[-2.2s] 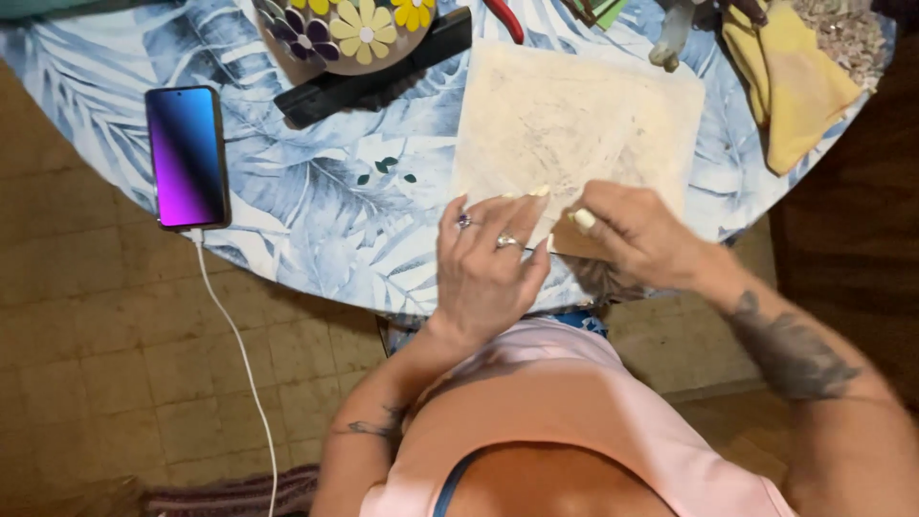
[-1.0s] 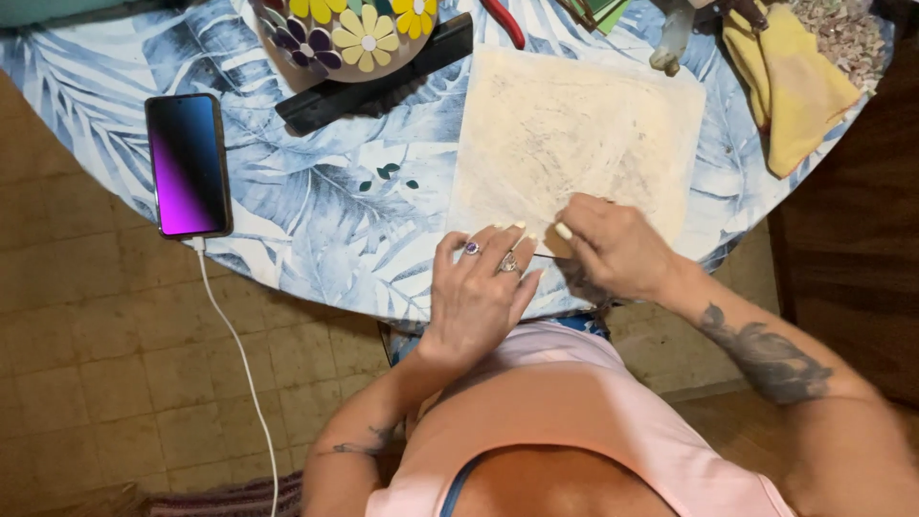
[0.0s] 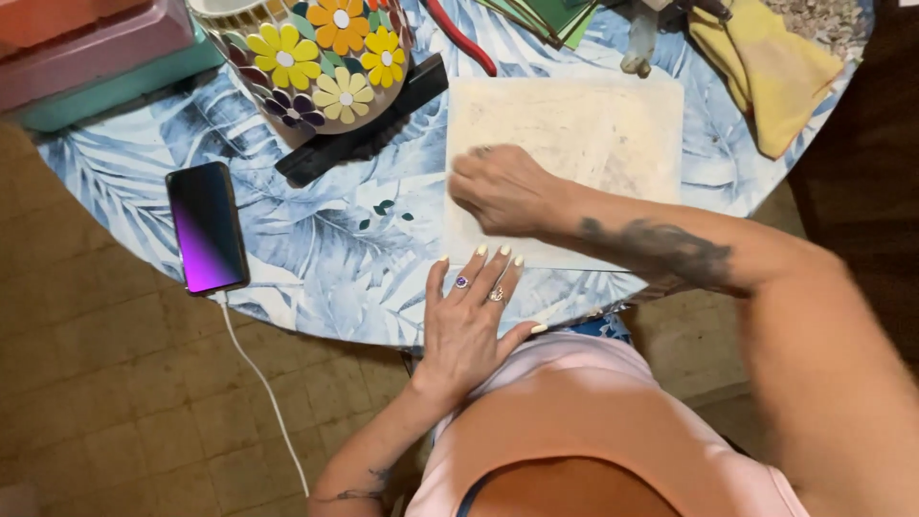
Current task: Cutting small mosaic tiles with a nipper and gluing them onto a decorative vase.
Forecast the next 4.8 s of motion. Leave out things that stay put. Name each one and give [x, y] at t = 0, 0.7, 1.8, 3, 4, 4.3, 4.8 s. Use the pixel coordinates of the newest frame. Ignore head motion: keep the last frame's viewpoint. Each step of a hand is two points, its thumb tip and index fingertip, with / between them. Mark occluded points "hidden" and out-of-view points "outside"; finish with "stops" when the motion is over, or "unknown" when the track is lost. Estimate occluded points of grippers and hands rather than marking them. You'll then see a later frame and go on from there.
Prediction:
left hand: [542, 327]/[519, 264] [542, 323]/[516, 261] [530, 236]/[532, 215] [527, 312]/[503, 268] [519, 269]/[516, 238] [534, 252]/[538, 224] [532, 247]/[531, 233]
right hand: [462, 202]/[473, 202] [489, 224]/[498, 224] [539, 217]/[552, 244] [513, 239]/[522, 239] [590, 213]/[589, 222] [551, 227]/[566, 251] [545, 227]/[563, 254]

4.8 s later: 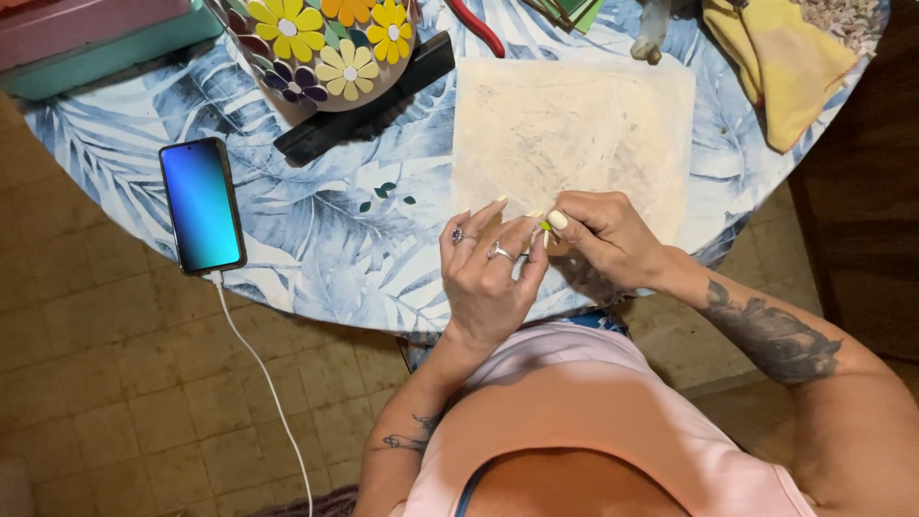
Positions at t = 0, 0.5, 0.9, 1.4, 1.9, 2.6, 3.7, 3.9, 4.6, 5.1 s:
left hand: [538, 236]/[538, 222] [541, 236]/[541, 222] [542, 243]/[541, 228] [534, 309]/[510, 264] [531, 315]/[508, 259] [529, 297]/[510, 256] [518, 281]/[506, 261] [520, 297]/[504, 267] [516, 308]/[505, 266] [504, 256]/[490, 218]
right hand: [553, 217]/[569, 245] [549, 222]/[565, 247] [551, 222]/[569, 246] [512, 229]/[522, 229] [549, 242]/[559, 239] [645, 195]/[636, 193] [570, 240]/[581, 240] [503, 229]/[513, 228] [456, 225]/[466, 220] [618, 127]/[628, 128]

